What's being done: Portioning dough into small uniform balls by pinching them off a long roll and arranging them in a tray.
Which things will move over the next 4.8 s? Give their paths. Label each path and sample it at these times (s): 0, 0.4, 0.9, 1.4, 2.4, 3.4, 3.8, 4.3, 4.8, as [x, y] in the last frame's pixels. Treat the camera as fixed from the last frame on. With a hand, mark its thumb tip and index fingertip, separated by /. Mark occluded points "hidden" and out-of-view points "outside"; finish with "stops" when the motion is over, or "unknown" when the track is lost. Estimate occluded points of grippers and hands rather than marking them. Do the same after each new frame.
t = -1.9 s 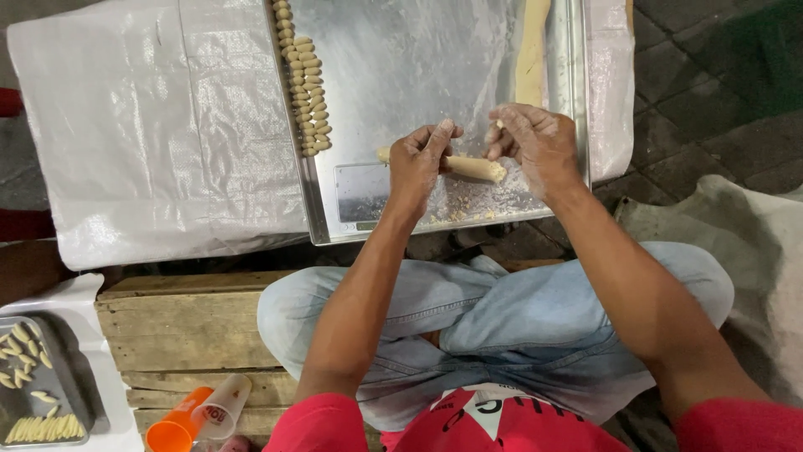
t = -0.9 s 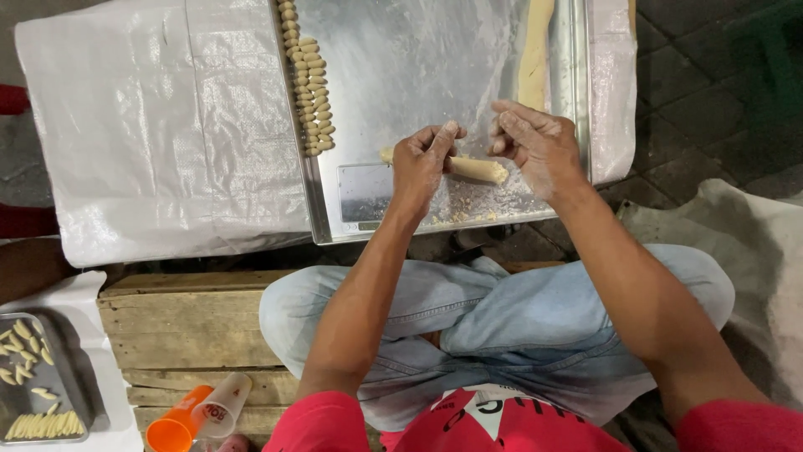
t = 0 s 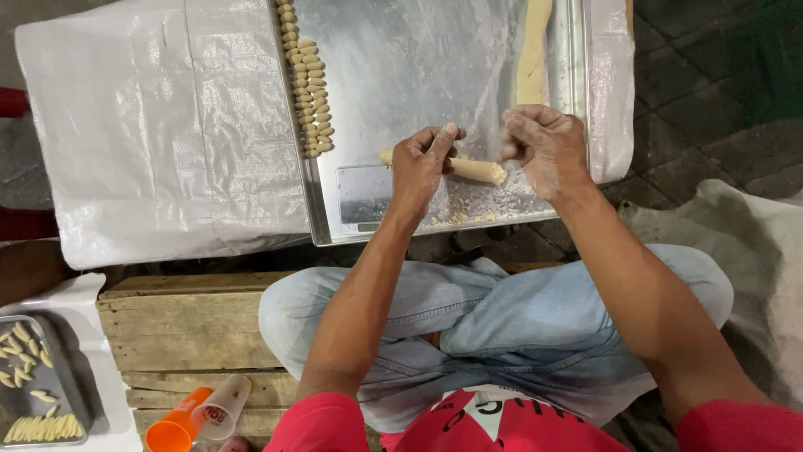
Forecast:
small dough piece: [508, 117] [518, 117] [517, 108] [537, 106] [508, 133] [508, 124] [509, 123] [511, 120] [518, 118]
left hand: [451, 128]/[460, 134] [452, 128]/[461, 134] [453, 128]/[461, 134] [453, 128]/[462, 135] [497, 152]/[488, 116] [472, 135]/[468, 114] [469, 135]/[467, 118] stops
right hand: [511, 119]/[510, 115] [513, 121]/[514, 106] [517, 113]/[509, 95] [534, 106]/[531, 112] [505, 127]/[506, 130] [511, 122]/[505, 119] [512, 119]/[502, 115] [510, 121]/[504, 110] [519, 116]/[515, 117]

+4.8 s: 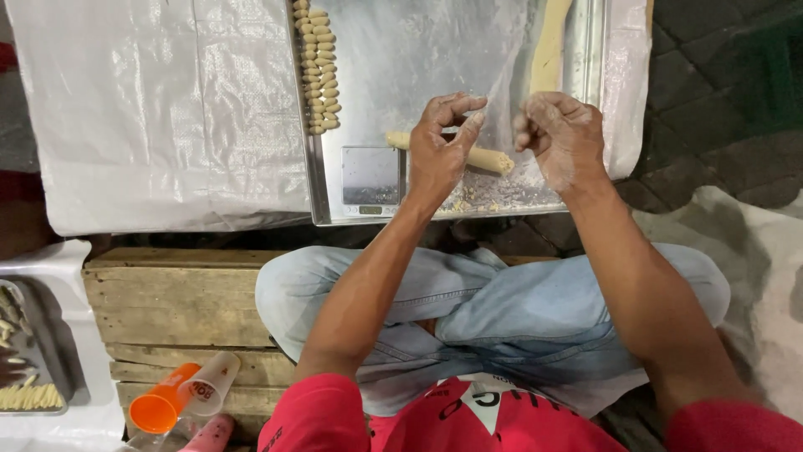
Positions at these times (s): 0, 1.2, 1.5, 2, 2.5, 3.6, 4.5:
small dough piece: [532, 104] [500, 119] [504, 117] [530, 99] [528, 99] hidden hidden
left hand: [477, 116]/[479, 100] [497, 126]/[497, 112] [499, 127]/[498, 114] [487, 117]/[486, 107] [486, 119]/[490, 107] [391, 68]/[391, 61] [313, 54]/[320, 50]
right hand: [534, 102]/[528, 102] [507, 119]/[503, 118] [507, 119]/[505, 111] [524, 108]/[522, 98] [525, 110]/[524, 94] [502, 113]/[504, 104] [530, 141]/[525, 132]

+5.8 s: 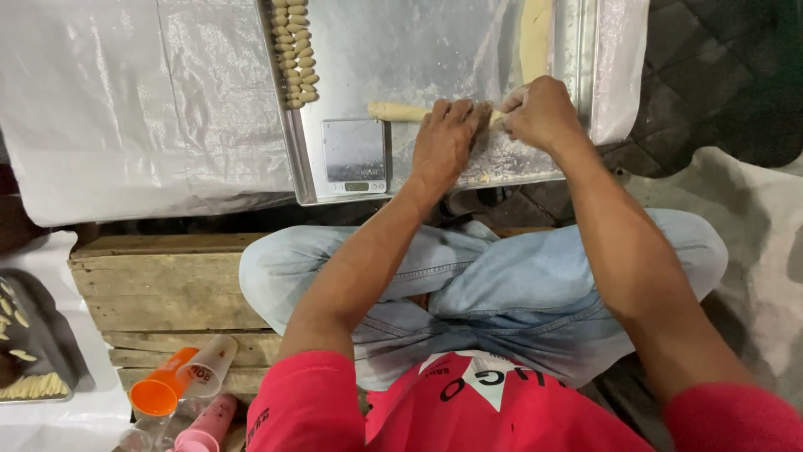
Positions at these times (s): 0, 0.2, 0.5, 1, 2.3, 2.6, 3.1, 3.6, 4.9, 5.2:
small dough piece: hidden [507, 110] [494, 94] [388, 120] [357, 144] [357, 144] hidden hidden [459, 95] [471, 96]
left hand: [463, 130]/[483, 105] [458, 124]/[480, 101] [492, 111]/[487, 86] [397, 121]/[394, 118] [474, 133]/[472, 120] [470, 124]/[460, 116] [355, 138]/[353, 136] [422, 123]/[417, 122] [460, 102]/[455, 91] [473, 116]/[468, 92]
right hand: [503, 123]/[501, 116] [501, 114]/[507, 108] [492, 102]/[499, 95] [474, 108]/[473, 91] [488, 113]/[496, 108] [468, 123]/[466, 118] [467, 120]/[463, 112] [447, 142]/[447, 110] [471, 100]/[470, 95] [477, 104]/[482, 99]

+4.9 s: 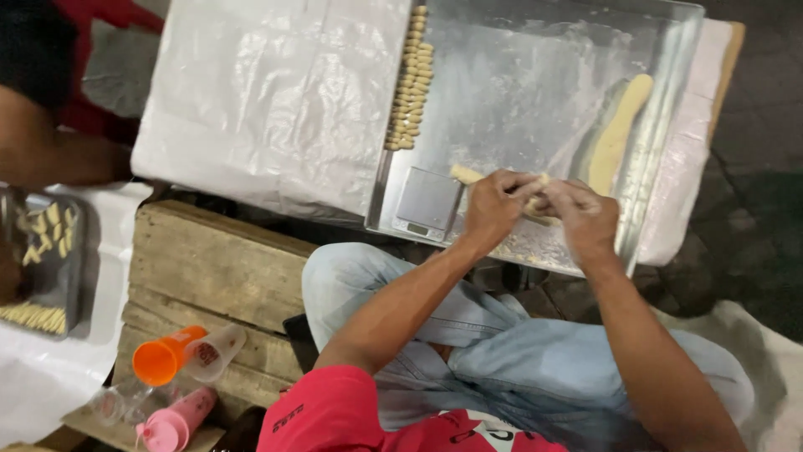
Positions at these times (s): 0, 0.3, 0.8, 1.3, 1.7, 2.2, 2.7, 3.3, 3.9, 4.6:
small dough piece: [543, 181] [551, 186] [557, 193] [546, 187] [551, 192] [555, 188] [552, 183] [546, 188] [562, 187] [567, 181]
left hand: [541, 187]/[538, 178] [547, 202]/[548, 182] [556, 200]/[551, 182] [536, 188]/[540, 178] [545, 193]/[543, 182] [548, 189]/[545, 187] [549, 189]/[543, 180] [542, 183]/[536, 183] [555, 182]/[553, 193] [561, 184]/[561, 207]
right hand: [548, 189]/[548, 184] [550, 194]/[555, 191] [559, 194]/[561, 191] [541, 203]/[547, 180] [553, 201]/[550, 189] [554, 195]/[559, 184] [557, 187]/[551, 184] [546, 195]/[549, 181] [548, 194]/[554, 181] [554, 190]/[556, 177]

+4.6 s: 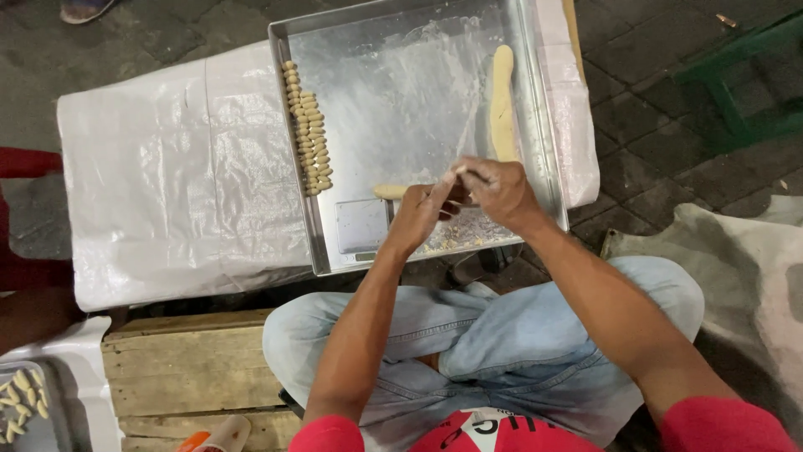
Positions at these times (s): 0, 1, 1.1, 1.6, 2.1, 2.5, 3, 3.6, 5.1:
small dough piece: [459, 169] [459, 180] [461, 175] [477, 160] [487, 149] [480, 153] [472, 160] stops
left hand: [454, 174]/[469, 192] [462, 185]/[463, 165] [466, 186]/[466, 158] [448, 176]/[436, 148] [443, 173]/[437, 153] [444, 175]/[441, 155] [444, 176]/[441, 157] [454, 180]/[447, 155] [434, 176]/[437, 146]
right hand: [456, 180]/[452, 168] [452, 184]/[448, 186] [454, 178]/[451, 181] [478, 156]/[474, 158] [485, 152]/[482, 142] [481, 152]/[476, 153] [469, 163]/[468, 156] [465, 167]/[467, 160] [472, 154]/[464, 166]

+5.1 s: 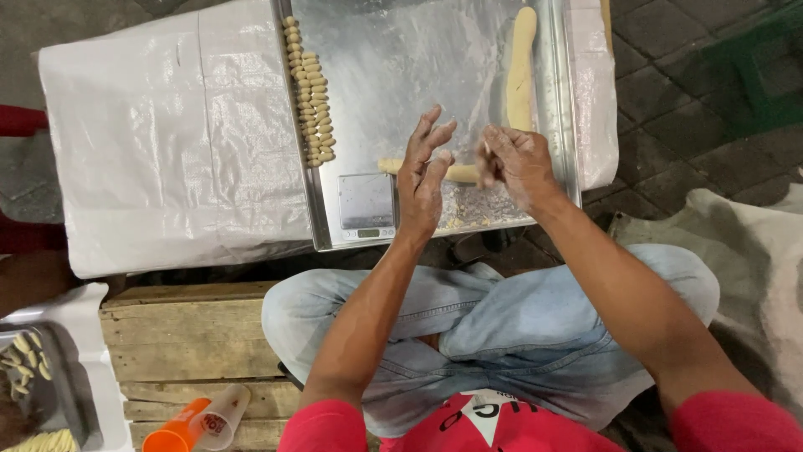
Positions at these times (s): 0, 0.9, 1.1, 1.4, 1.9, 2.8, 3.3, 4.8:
small dough piece: [489, 134] [569, 144] [573, 160] [624, 150] [576, 103] [512, 116] [486, 115] [463, 124]
left hand: [444, 152]/[449, 119] [453, 162]/[441, 141] [448, 163]/[448, 148] [424, 169]/[430, 156] [413, 201]/[421, 183] outside [425, 140]/[422, 112] [462, 142]/[450, 117]
right hand: [486, 129]/[476, 141] [575, 143]/[574, 128] [580, 156]/[584, 142] [631, 142]/[633, 127] [589, 116]/[599, 64] [500, 114]/[507, 100] [480, 113]/[482, 105] [458, 130]/[468, 117]

